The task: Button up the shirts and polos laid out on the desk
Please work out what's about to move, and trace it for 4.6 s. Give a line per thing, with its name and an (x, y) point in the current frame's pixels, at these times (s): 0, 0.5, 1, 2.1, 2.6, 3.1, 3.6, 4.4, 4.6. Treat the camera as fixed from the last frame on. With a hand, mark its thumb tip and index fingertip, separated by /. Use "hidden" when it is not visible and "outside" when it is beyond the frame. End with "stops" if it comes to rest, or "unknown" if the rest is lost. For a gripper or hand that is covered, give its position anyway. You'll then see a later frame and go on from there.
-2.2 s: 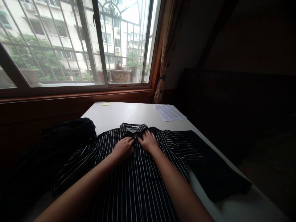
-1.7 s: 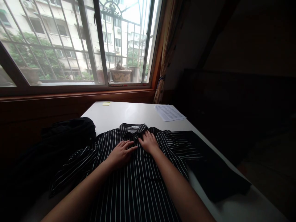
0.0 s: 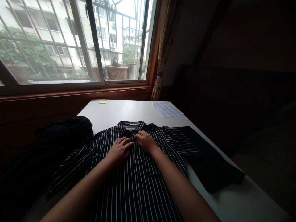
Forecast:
left hand: (129, 150)/(134, 143) (129, 150)/(133, 142) (128, 150)/(133, 142) (137, 157)/(135, 158) stops
right hand: (136, 138)/(136, 139) (136, 139)/(134, 139) (142, 139)/(140, 138) (147, 146)/(146, 146) (136, 158)/(137, 156) stops

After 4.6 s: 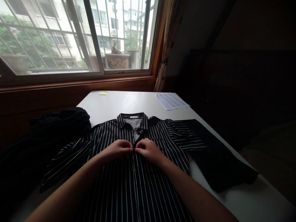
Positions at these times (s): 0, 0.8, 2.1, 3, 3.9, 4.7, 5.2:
right hand: (136, 150)/(137, 150) (136, 149)/(137, 149) (143, 149)/(133, 143) (148, 141)/(145, 142) (150, 139)/(148, 143) (148, 137)/(149, 141) (144, 142)/(141, 141)

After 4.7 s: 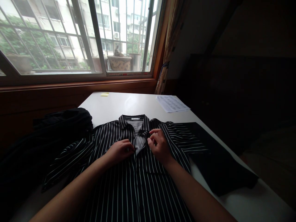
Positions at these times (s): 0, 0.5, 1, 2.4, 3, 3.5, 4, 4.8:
black shirt with white stripes: (136, 164) (135, 164) (135, 164) (135, 165) (133, 161) (132, 158) (131, 160) (133, 165)
left hand: (133, 153)/(134, 152) (132, 151)/(135, 150) (130, 149)/(133, 150) (127, 142)/(126, 133) (127, 130)/(123, 125) (125, 127)/(124, 122) (136, 156)/(133, 158) (138, 160)/(137, 162)
right hand: (150, 139)/(151, 143) (145, 143)/(143, 143) (140, 151)/(138, 152) (146, 142)/(146, 134) (144, 136)/(145, 127) (142, 132)/(144, 124) (146, 129)/(145, 126) (140, 160)/(140, 159)

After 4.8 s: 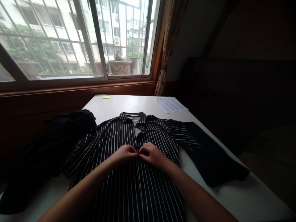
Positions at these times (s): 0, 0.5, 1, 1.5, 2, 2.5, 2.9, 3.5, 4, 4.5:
left hand: (138, 156)/(138, 158) (138, 156)/(138, 158) (138, 156)/(137, 158) (138, 156)/(137, 158) (139, 154)/(138, 156) (139, 154)/(139, 156) (139, 154)/(139, 156) (132, 144)/(134, 143) (130, 147)/(132, 139) (129, 146)/(130, 139)
right hand: (140, 156)/(140, 155) (140, 156)/(141, 156) (141, 155)/(142, 156) (140, 155)/(141, 156) (141, 155)/(141, 156) (140, 155)/(141, 156) (143, 152)/(138, 144) (144, 150)/(141, 150) (149, 149)/(147, 149) (150, 148)/(147, 143)

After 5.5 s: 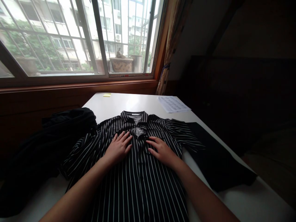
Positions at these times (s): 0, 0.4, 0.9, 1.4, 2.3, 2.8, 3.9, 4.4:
left hand: (132, 146)/(133, 136) (131, 145)/(133, 136) (140, 175)/(146, 170) (142, 174)/(144, 177) (138, 160)/(140, 162) (139, 160)/(141, 161) (135, 160)/(137, 160) (138, 159)/(136, 161)
right hand: (150, 149)/(146, 142) (149, 149)/(147, 140) (151, 146)/(150, 138) (153, 144)/(149, 140) (142, 163)/(144, 158) (141, 162)/(141, 160) (140, 162)/(139, 161) (139, 163)/(139, 162)

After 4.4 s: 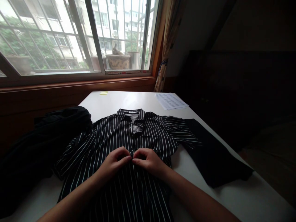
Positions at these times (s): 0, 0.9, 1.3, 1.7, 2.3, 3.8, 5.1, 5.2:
left hand: (132, 157)/(131, 160) (131, 158)/(131, 161) (133, 160)/(131, 159) (132, 159)/(131, 159) (128, 153)/(128, 156) (120, 133)/(123, 132) (129, 150)/(130, 151) (130, 151)/(131, 151)
right hand: (133, 161)/(133, 160) (134, 160)/(135, 160) (134, 161)/(134, 161) (133, 161)/(135, 154) (139, 153)/(139, 153) (131, 168)/(129, 160) (132, 154)/(133, 155) (132, 154)/(133, 155)

